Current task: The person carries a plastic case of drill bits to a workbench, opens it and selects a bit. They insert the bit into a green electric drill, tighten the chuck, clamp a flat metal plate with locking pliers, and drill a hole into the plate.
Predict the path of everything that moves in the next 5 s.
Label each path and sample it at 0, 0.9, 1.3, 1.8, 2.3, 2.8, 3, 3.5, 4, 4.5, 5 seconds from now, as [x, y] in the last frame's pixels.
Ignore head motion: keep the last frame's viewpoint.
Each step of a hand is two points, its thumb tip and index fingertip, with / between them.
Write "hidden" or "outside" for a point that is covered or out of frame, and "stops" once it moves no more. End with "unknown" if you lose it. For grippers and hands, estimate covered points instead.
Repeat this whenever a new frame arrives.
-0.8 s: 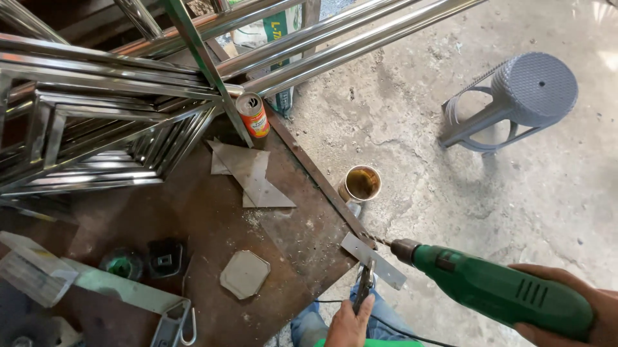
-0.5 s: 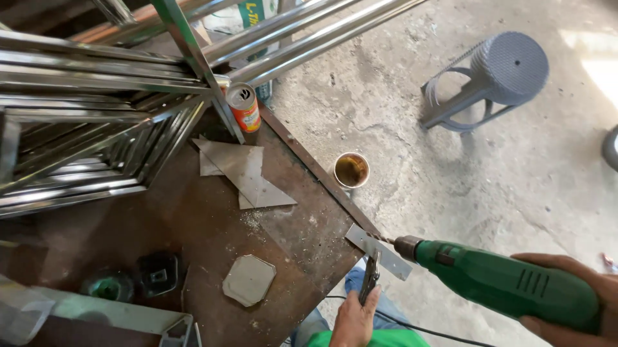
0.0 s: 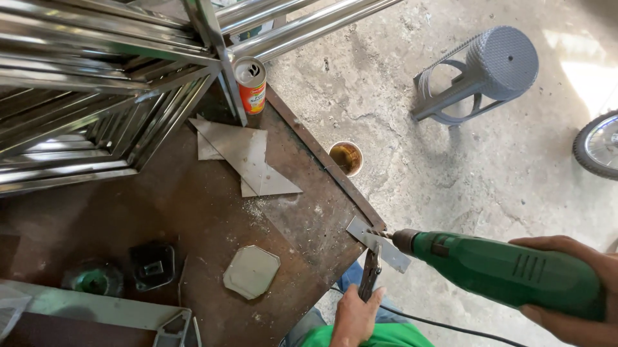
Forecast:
green electric drill: [492, 269] [464, 266] [445, 267] [458, 270] [446, 267] [458, 257] [464, 264] [479, 265] [476, 265] [474, 268] [467, 270]
locking pliers: [369, 274] [369, 273] [370, 272] [370, 269] [371, 266] [372, 264] [374, 265] [384, 275] [390, 279] [392, 284] [387, 281]
flat rectangular metal plate: [379, 245] [378, 246] [377, 245] [379, 244] [381, 240] [381, 237] [382, 239] [390, 248] [398, 250] [398, 255] [393, 252]
left hand: [382, 292]/[367, 304] [379, 293]/[363, 304] [380, 291]/[364, 302] [382, 289]/[364, 300] [382, 284]/[366, 298] [382, 283]/[370, 296] [387, 286]/[379, 303] [386, 306]/[381, 307] [391, 308]/[388, 308] stops
right hand: [532, 319]/[514, 241] [503, 317]/[477, 244] [486, 314]/[453, 247] [508, 307]/[463, 246] [495, 305]/[447, 246] [513, 292]/[460, 231] [511, 308]/[452, 237] [527, 277]/[483, 243] [527, 274]/[492, 252] [520, 276]/[486, 259] [517, 282]/[476, 259]

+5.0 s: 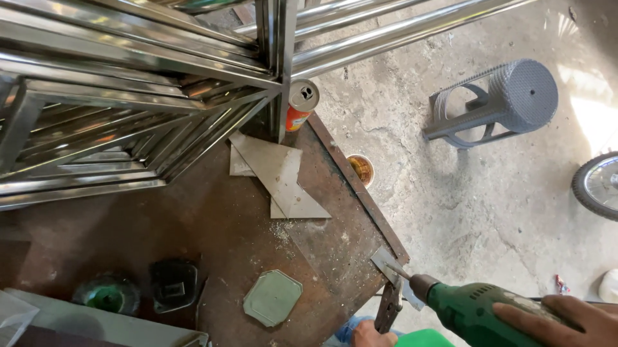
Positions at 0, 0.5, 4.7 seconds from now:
green electric drill: [480, 314] [473, 326] [516, 325]
locking pliers: [387, 307] [382, 311] [299, 309]
flat rectangular metal plate: [397, 278] [390, 279] [293, 264]
left hand: [387, 339]/[384, 335] [379, 342]/[379, 340] [318, 327]/[317, 331]
right hand: [532, 335]/[491, 305] outside/[486, 314] outside/[542, 324]

